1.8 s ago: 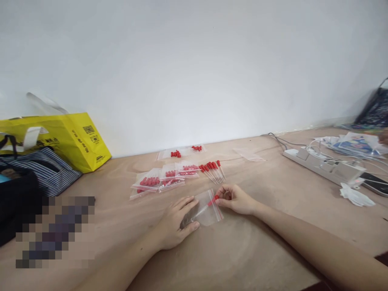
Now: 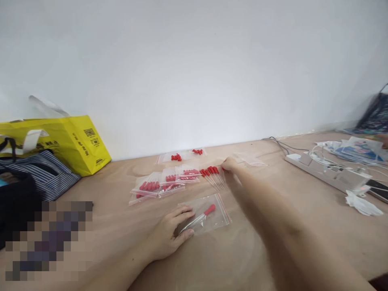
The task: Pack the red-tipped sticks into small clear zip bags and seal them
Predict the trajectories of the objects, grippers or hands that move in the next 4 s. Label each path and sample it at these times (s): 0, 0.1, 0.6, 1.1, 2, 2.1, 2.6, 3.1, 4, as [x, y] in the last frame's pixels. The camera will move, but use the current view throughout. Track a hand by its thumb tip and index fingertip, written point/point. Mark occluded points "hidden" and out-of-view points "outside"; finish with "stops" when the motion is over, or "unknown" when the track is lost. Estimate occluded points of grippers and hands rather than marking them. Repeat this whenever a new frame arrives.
red-tipped stick: [224, 175] [229, 174] [232, 193] [214, 204] [202, 217] stops
red-tipped stick: [219, 176] [219, 176] [219, 176] [219, 176] [219, 176] [220, 175] [229, 175] [219, 203] [234, 189]
right hand: [221, 168]/[222, 166] [225, 165]/[226, 165] [236, 177]/[235, 177] [223, 196]/[224, 194] [217, 167]/[218, 167] [214, 167]/[215, 167] [229, 162]/[227, 163] [228, 188]/[228, 189] [244, 179]/[243, 180]

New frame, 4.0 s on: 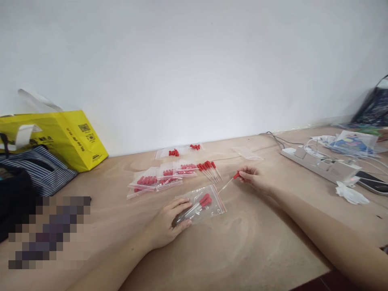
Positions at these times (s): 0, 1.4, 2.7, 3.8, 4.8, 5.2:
red-tipped stick: [229, 182] [199, 209] hidden hidden hidden hidden
red-tipped stick: [216, 171] [231, 179] [197, 207] hidden hidden hidden
red-tipped stick: [213, 171] [213, 171] [213, 171] [217, 167] [212, 198] [201, 210]
right hand: [239, 173]/[239, 174] [241, 170]/[242, 171] [209, 198]/[215, 196] [216, 155]/[216, 158] [220, 185]/[222, 186] [217, 206]/[214, 202]

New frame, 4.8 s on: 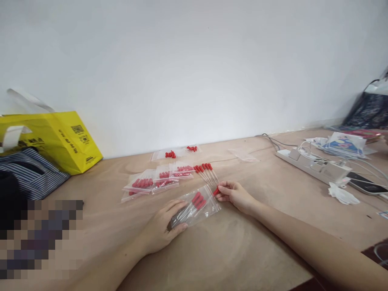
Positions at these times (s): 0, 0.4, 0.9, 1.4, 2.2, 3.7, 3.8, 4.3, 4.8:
red-tipped stick: [208, 200] [197, 213] [197, 211] [196, 214] [193, 213] hidden hidden hidden hidden
red-tipped stick: [213, 173] [213, 173] [213, 173] [213, 173] [212, 173] [206, 204] [205, 206] [198, 215] [190, 219]
left hand: [185, 223]/[190, 204] [185, 223]/[190, 204] [185, 223]/[190, 203] [185, 223]/[191, 205] [184, 224]/[188, 204] [184, 222]/[190, 203] [184, 222]/[190, 203] [185, 223]/[190, 203] [178, 215]/[189, 204]
right hand: [216, 187]/[219, 188] [213, 208]/[210, 204] [208, 208]/[209, 204] [210, 212]/[209, 209] [207, 166]/[211, 167] [215, 193]/[218, 191] [214, 200]/[215, 196] [209, 209]/[212, 203] [209, 206]/[213, 199]

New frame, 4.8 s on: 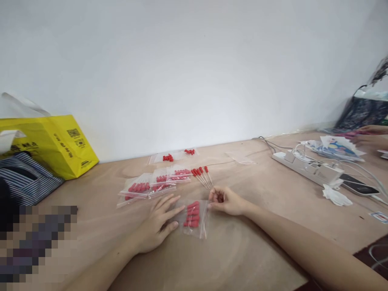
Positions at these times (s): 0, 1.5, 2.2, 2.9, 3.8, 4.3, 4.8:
clear zip bag: [190, 217] [188, 202] [187, 203] [188, 203] [165, 178] stops
clear zip bag: [240, 158] [240, 158] [240, 158] [240, 158] [240, 158] [239, 158] [184, 208]
left hand: [175, 220]/[186, 208] [183, 227]/[188, 218] [178, 218]/[181, 221] [175, 220]/[180, 225] [172, 213]/[176, 215] [175, 213]/[177, 216] [158, 208]/[162, 197]
right hand: [207, 210]/[211, 203] [200, 215]/[202, 215] [196, 211]/[199, 212] [204, 212]/[205, 215] [171, 178]/[169, 179] [239, 162]/[243, 160] [211, 203]/[195, 199]

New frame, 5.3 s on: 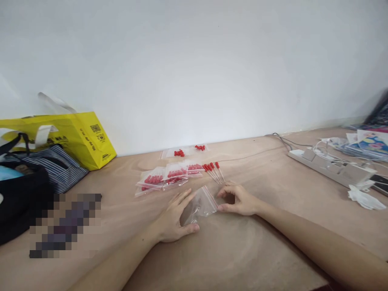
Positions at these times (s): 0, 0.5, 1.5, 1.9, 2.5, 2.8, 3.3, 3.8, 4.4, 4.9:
red-tipped stick: [220, 172] [220, 172] [220, 172] [220, 172] [220, 172] [229, 170] [216, 189] [202, 206] [196, 208] [197, 207]
red-tipped stick: [215, 172] [215, 172] [215, 172] [215, 172] [215, 172] [215, 172] [215, 172] [215, 172] [215, 172] [229, 169]
left hand: [197, 229]/[197, 194] [197, 229]/[196, 196] [189, 225]/[193, 192] [197, 219]/[195, 194] [196, 218]/[194, 194] unknown
right hand: [219, 211]/[218, 199] [218, 217]/[213, 201] [216, 213]/[213, 213] [217, 221]/[211, 213] [214, 166]/[216, 166] [229, 162]/[228, 159] [220, 181]/[222, 180] [208, 202]/[205, 205] [212, 163]/[214, 164] [233, 155]/[230, 159]

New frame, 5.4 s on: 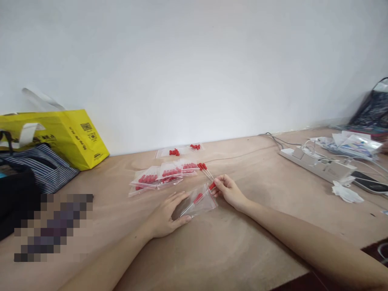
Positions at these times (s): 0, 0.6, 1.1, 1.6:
red-tipped stick: [206, 193] [196, 205] stops
right hand: [214, 179]/[216, 183] [204, 204]/[201, 198] [207, 170]/[210, 171] unknown

